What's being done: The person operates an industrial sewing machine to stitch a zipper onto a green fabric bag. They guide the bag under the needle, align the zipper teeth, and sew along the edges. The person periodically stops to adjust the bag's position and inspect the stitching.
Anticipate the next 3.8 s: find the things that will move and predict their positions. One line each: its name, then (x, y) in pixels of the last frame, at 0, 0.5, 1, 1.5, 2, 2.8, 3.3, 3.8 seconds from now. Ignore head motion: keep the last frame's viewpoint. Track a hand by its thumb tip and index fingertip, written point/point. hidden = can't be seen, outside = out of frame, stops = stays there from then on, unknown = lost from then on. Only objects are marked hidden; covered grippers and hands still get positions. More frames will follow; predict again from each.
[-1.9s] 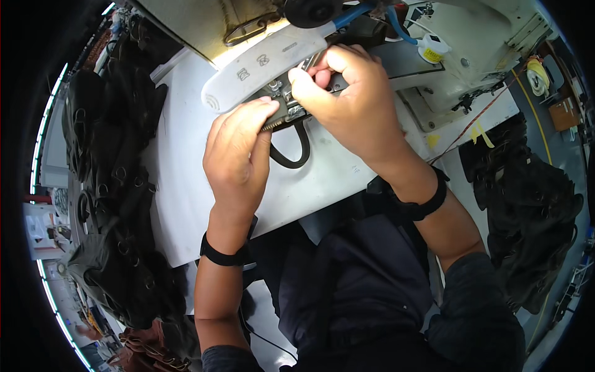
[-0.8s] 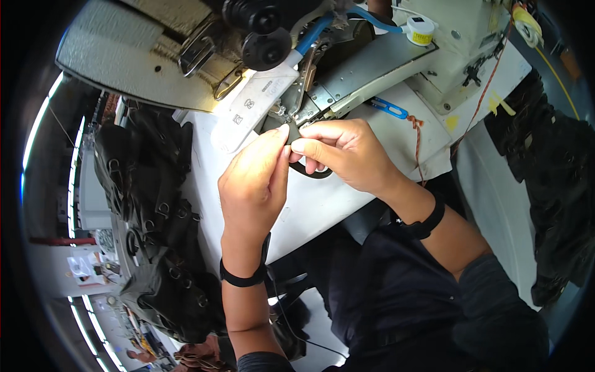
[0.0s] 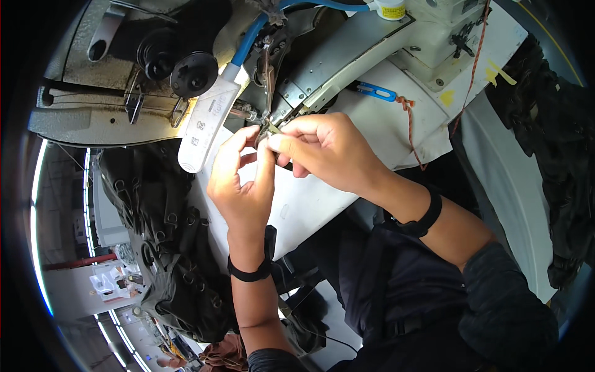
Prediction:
olive green zippered fabric bag: (267, 138) (266, 138) (269, 139) (272, 141) (262, 135) (267, 133) (270, 132) (279, 140)
left hand: (263, 138)/(256, 128) (257, 142)/(250, 135) (260, 135)/(253, 132) (266, 157)/(265, 140) (268, 161)/(270, 138) (282, 161)/(277, 143) (272, 151)/(269, 141) (276, 146)/(272, 140)
right hand: (281, 143)/(287, 163) (285, 151)/(285, 152) (282, 148)/(286, 152) (283, 153)/(279, 158) (283, 148)/(283, 161) (290, 132)/(292, 153) (283, 139)/(280, 152) (285, 137)/(284, 147)

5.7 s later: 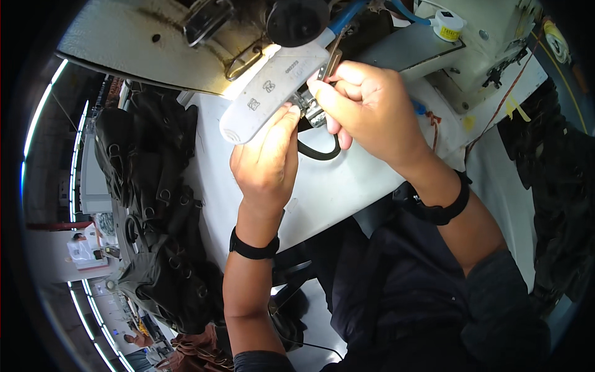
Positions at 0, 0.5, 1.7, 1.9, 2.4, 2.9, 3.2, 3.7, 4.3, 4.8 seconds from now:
olive green zippered fabric bag: (305, 121) (290, 124) (251, 152) (265, 201) (313, 222) (308, 219) (307, 211) (307, 213) (305, 213) (301, 209)
left hand: (289, 122)/(295, 113) (296, 139)/(289, 99) (175, 147)/(172, 135) (174, 138)/(175, 129) (296, 121)/(293, 119) (296, 117)/(302, 108) (294, 104)/(294, 71) (288, 110)/(293, 102) (290, 123)/(289, 124) (288, 116)/(287, 127)
right hand: (315, 87)/(325, 105) (322, 83)/(333, 92) (339, 128)/(330, 154) (350, 103)/(325, 144) (334, 155)/(323, 155) (335, 159)/(327, 160) (332, 149)/(330, 150) (350, 157)/(350, 178) (346, 152)/(339, 173) (344, 158)/(349, 185)

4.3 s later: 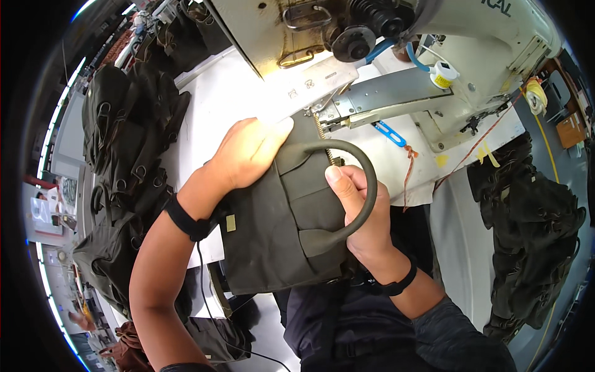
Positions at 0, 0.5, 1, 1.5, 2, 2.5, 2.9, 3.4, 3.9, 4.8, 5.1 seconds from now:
olive green zippered fabric bag: (284, 214) (281, 209) (282, 210) (281, 205) (275, 199) (285, 216) (289, 208) (288, 203) (298, 199) (301, 196) (292, 185)
left hand: (287, 128)/(282, 130) (286, 122)/(280, 133) (287, 120)/(286, 127) (284, 107)/(283, 111) (298, 92)/(300, 81) (269, 127)/(264, 108) (325, 245)/(334, 237) (329, 241)/(340, 241) (326, 235)/(336, 237) (298, 251)/(298, 216) (338, 263)/(333, 222)
right hand: (335, 163)/(322, 182) (333, 167)/(331, 193) (327, 173)/(325, 187) (326, 161)/(324, 173) (328, 153)/(330, 166) (359, 226)/(356, 226) (352, 224)/(344, 237) (348, 228)/(343, 243) (340, 223)/(334, 242) (339, 236)/(346, 258) (340, 246)/(353, 270)

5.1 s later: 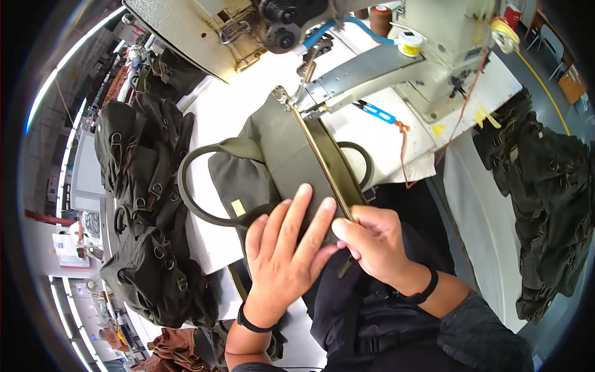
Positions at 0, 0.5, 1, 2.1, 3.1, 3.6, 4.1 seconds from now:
olive green zippered fabric bag: (284, 172) (276, 157) (263, 147) (248, 145) (233, 129) (228, 130) (228, 134)
left hand: (338, 242)/(326, 201) (330, 218)/(326, 178) (312, 193)/(310, 157) (290, 156)/(290, 128) (287, 140)/(285, 124) (283, 141)/(284, 127) (277, 128)/(281, 119)
right hand: (336, 223)/(353, 247) (336, 198)/(346, 222) (324, 170)/(333, 197) (301, 132)/(305, 157) (307, 123)/(299, 128) (302, 122)/(294, 133) (305, 120)/(306, 129)

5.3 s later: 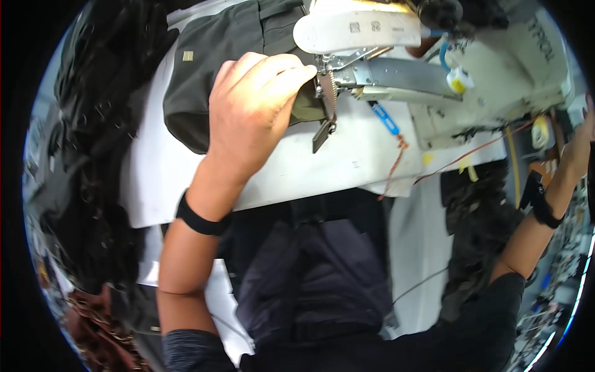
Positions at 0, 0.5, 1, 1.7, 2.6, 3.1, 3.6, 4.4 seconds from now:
olive green zippered fabric bag: (223, 70) (233, 53) (228, 70) (226, 59) (226, 57) (226, 61) (226, 53) (238, 105)
left hand: (295, 81)/(308, 71) (290, 81)/(304, 70) (289, 78)/(302, 69) (289, 81)/(302, 71) (285, 80)/(298, 72) (286, 76)/(300, 68) (290, 82)/(302, 72) (281, 52)/(287, 40)

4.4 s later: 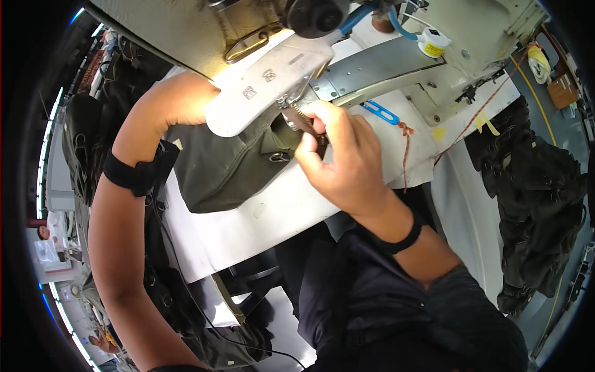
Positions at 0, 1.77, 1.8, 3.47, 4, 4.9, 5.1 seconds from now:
olive green zippered fabric bag: (232, 163) (298, 215) (297, 214) (305, 204) (312, 193) (305, 190) (255, 195)
left hand: (250, 98)/(252, 82) (280, 145)/(272, 134) (277, 148)/(268, 133) (291, 129)/(285, 99) (281, 132)/(281, 89) (280, 134)/(272, 78) (210, 121)/(213, 97)
right hand: (312, 137)/(310, 107) (323, 149)/(296, 138) (321, 151)/(292, 141) (315, 107)/(302, 103) (328, 91)/(329, 91) (326, 94)/(325, 89) (335, 161)/(355, 124)

